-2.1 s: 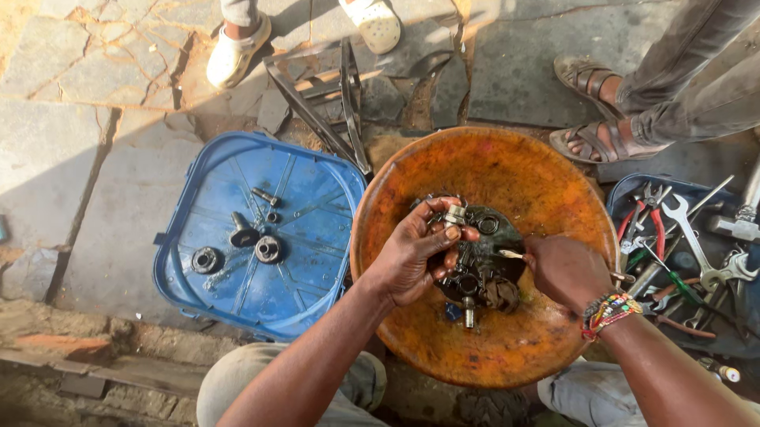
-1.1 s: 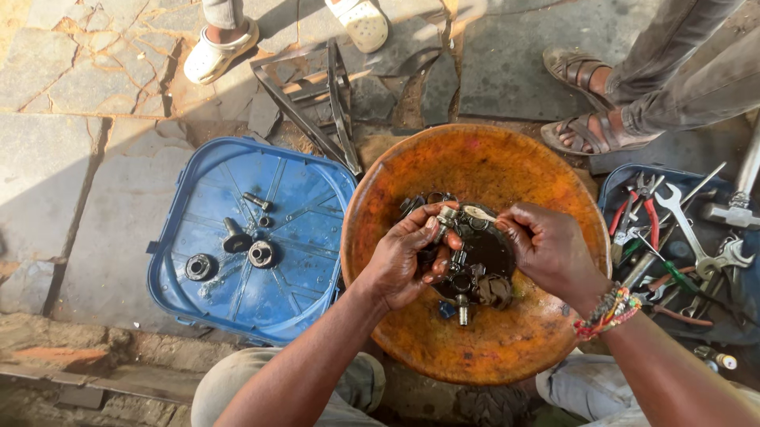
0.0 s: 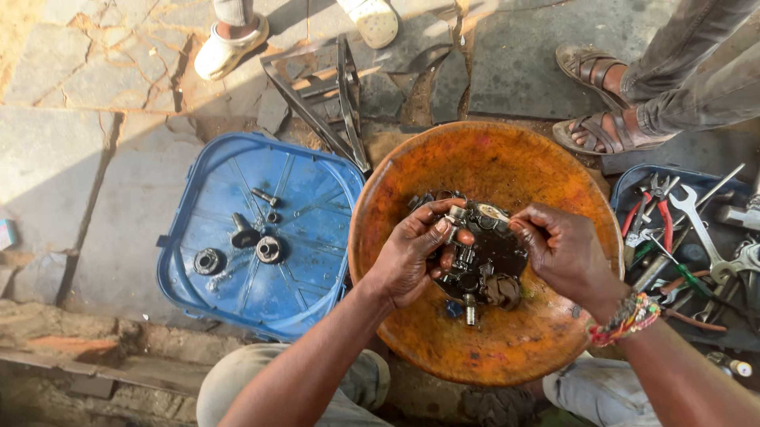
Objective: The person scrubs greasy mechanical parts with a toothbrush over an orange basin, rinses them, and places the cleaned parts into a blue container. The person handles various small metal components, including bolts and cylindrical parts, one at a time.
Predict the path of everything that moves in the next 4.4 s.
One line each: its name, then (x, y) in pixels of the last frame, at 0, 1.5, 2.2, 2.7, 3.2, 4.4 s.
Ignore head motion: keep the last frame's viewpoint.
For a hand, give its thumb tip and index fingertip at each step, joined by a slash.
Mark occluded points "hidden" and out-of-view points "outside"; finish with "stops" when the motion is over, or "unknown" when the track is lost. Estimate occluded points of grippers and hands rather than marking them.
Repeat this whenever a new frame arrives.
cream toothbrush: (511, 221) (497, 224) (519, 238) (472, 234) (503, 224) (481, 228)
threaded cylindrical metal fitting: (454, 222) (444, 226) (440, 221) (441, 236) (440, 226) (442, 229)
left hand: (446, 220)/(461, 204) (434, 214)/(455, 207) (425, 212)/(449, 208) (432, 213)/(455, 216) (425, 204)/(451, 215) (425, 206)/(459, 216)
right hand: (510, 223)/(511, 221) (498, 226)/(498, 220) (519, 238)/(524, 239) (484, 236)/(479, 235) (501, 228)/(500, 225) (489, 235)/(489, 230)

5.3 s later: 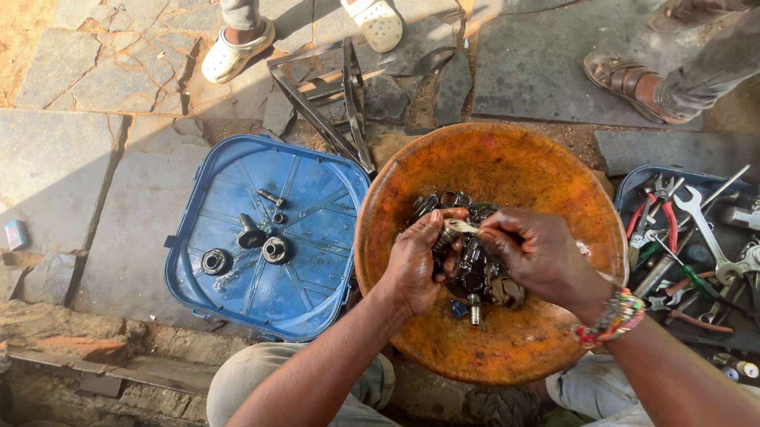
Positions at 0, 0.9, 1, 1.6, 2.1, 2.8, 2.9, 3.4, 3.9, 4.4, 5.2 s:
cream toothbrush: (481, 231) (518, 217) (504, 223) (519, 225) (499, 243) (512, 234) (513, 235) (515, 240) (526, 234) (523, 246) (502, 227)
threaded cylindrical metal fitting: (446, 236) (444, 228) (444, 231) (483, 221) (482, 228) (482, 238) (482, 238) (480, 232) (478, 232) (472, 239) (337, 199)
left hand: (435, 213)/(459, 219) (427, 212)/(454, 220) (433, 211)/(458, 216) (440, 228)/(455, 225) (452, 260)/(442, 249) (457, 227)/(459, 231) (457, 228)/(460, 231) (466, 236)/(470, 224) (478, 254)/(472, 221) (481, 258)/(478, 230) (349, 207)/(338, 181)
right hand: (490, 237)/(488, 233) (495, 231)/(495, 228) (481, 233)/(479, 227) (482, 227)/(485, 210) (508, 259)/(501, 250) (475, 250)/(467, 224) (474, 251)/(468, 224) (475, 248)/(472, 241) (479, 248)/(473, 229) (493, 244)/(475, 239) (475, 232)/(480, 202)

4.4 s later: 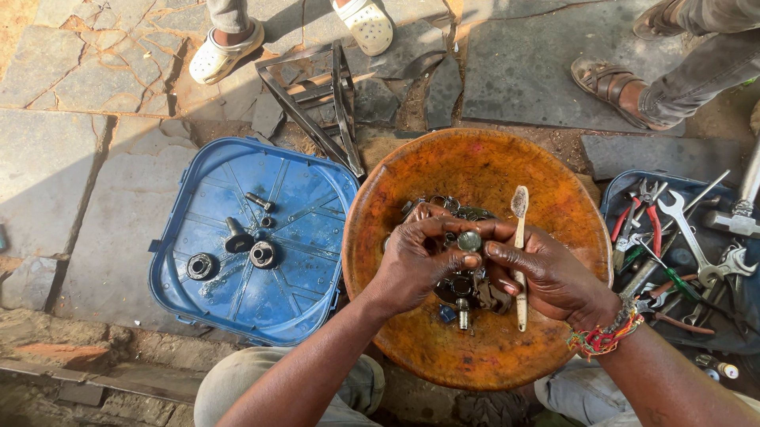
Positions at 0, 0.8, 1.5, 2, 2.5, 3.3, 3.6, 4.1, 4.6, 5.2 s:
cream toothbrush: (520, 249) (498, 230) (514, 240) (512, 238) (515, 238) (512, 251) (501, 226) (484, 244) (512, 217) (520, 235)
threaded cylindrical metal fitting: (469, 242) (337, 199) hidden hidden (294, 237) stops
threaded cylindrical metal fitting: (463, 314) (463, 314) (463, 314) (463, 314) (463, 314) (461, 263) (461, 241) (457, 244) (456, 233) (451, 236)
left hand: (478, 261)/(475, 233) (345, 209)/(335, 183) (289, 225)/(276, 220) (369, 197)/(363, 182) (437, 282)/(442, 277) (455, 294)/(448, 284) (467, 255)/(465, 230) (464, 246)/(468, 226) (458, 241)/(466, 223) (453, 244)/(461, 222)
right hand: (490, 248)/(472, 242) (472, 235)/(477, 204) (518, 248)/(515, 239) (516, 249)/(514, 240) (530, 246)/(524, 239) (521, 245)/(514, 247) (510, 228)/(497, 227) (501, 241)/(492, 239) (520, 227)/(509, 224) (522, 234)/(522, 235)

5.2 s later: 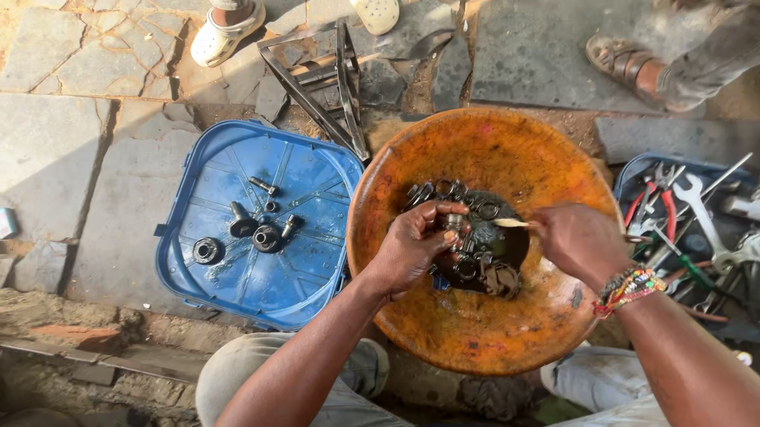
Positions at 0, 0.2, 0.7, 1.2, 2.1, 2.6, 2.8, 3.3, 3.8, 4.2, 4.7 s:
cream toothbrush: (526, 224) (514, 242) (512, 214) (507, 219) (499, 222) (484, 225) (510, 223) (486, 220) (502, 220) (519, 224) (472, 232)
left hand: (456, 234)/(465, 212) (461, 242)/(463, 218) (458, 229)/(465, 208) (454, 233)/(463, 215) (456, 235)/(462, 216) (455, 230)/(464, 212) (454, 232)/(463, 212) (458, 235)/(458, 217) (453, 233)/(460, 217) (447, 228)/(451, 211) (456, 243)/(455, 225)
right hand: (528, 224)/(528, 224) (521, 238)/(525, 245) (521, 217)/(514, 213) (509, 218)/(505, 215) (507, 226)/(498, 228) (502, 231)/(499, 230) (507, 224)/(512, 219) (497, 227)/(489, 229) (502, 218)/(498, 215) (520, 227)/(525, 227) (486, 238)/(479, 236)

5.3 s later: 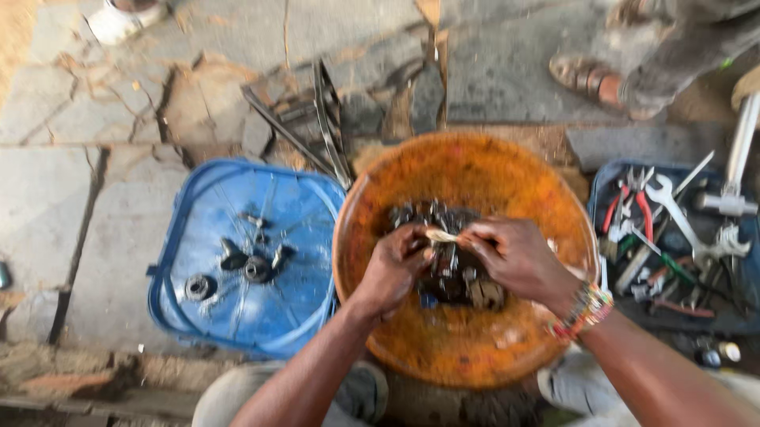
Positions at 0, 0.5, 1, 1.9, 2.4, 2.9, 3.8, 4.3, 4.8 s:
cream toothbrush: (460, 240) (483, 229) (485, 258) (459, 244) (482, 244) (468, 236) (472, 244) (460, 238) (487, 225)
threaded cylindrical metal fitting: (436, 247) (439, 250) (427, 247) (433, 253) (427, 244) (432, 241) (420, 242) (430, 243) (429, 247)
left hand: (435, 247)/(442, 235) (432, 250)/(440, 235) (439, 255)/(430, 235) (428, 244)/(436, 231) (432, 247)/(429, 227) (428, 241)/(432, 225) (430, 244)/(423, 224) (433, 243)/(436, 225) (426, 241)/(434, 225)
right hand: (475, 240)/(468, 239) (487, 236)/(481, 235) (490, 255)/(498, 259) (471, 243)/(467, 246) (483, 247)/(489, 250) (478, 240)/(474, 240) (479, 252)/(480, 260) (471, 242)/(471, 244) (484, 222)/(486, 221)

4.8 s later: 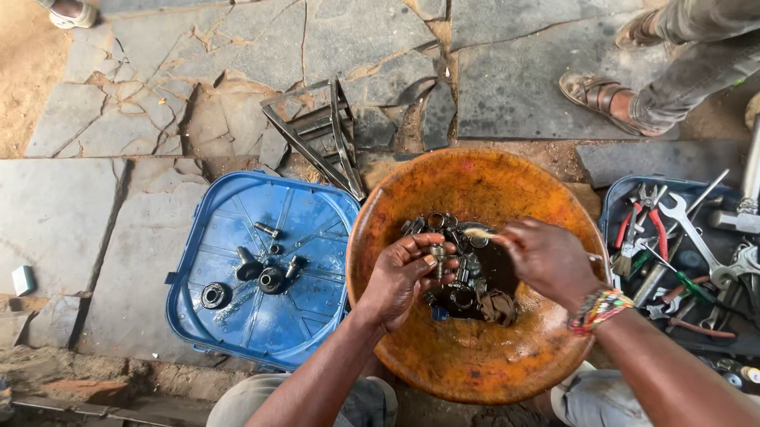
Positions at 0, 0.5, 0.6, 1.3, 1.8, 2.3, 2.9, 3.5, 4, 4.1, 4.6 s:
cream toothbrush: (496, 237) (476, 244) (469, 246) (471, 247) (493, 232) (484, 245) (502, 258) (468, 245) (503, 251) (509, 264) (483, 247)
left hand: (435, 253)/(443, 237) (432, 249)/(444, 237) (431, 248)/(441, 237) (450, 262)/(450, 242) (442, 252)/(446, 232) (441, 260)/(448, 239) (447, 260)/(444, 238) (446, 252)/(453, 233) (434, 252)/(440, 232) (434, 256)/(438, 235) (440, 259)/(445, 240)
right hand: (493, 235)/(496, 234) (484, 246)/(480, 251) (476, 252)/(478, 249) (476, 251)/(475, 250) (495, 238)/(494, 236) (486, 243)/(487, 240) (508, 258)/(515, 265) (482, 251)/(480, 248) (504, 250)/(511, 252) (512, 262)/(519, 269) (487, 249)/(482, 249)

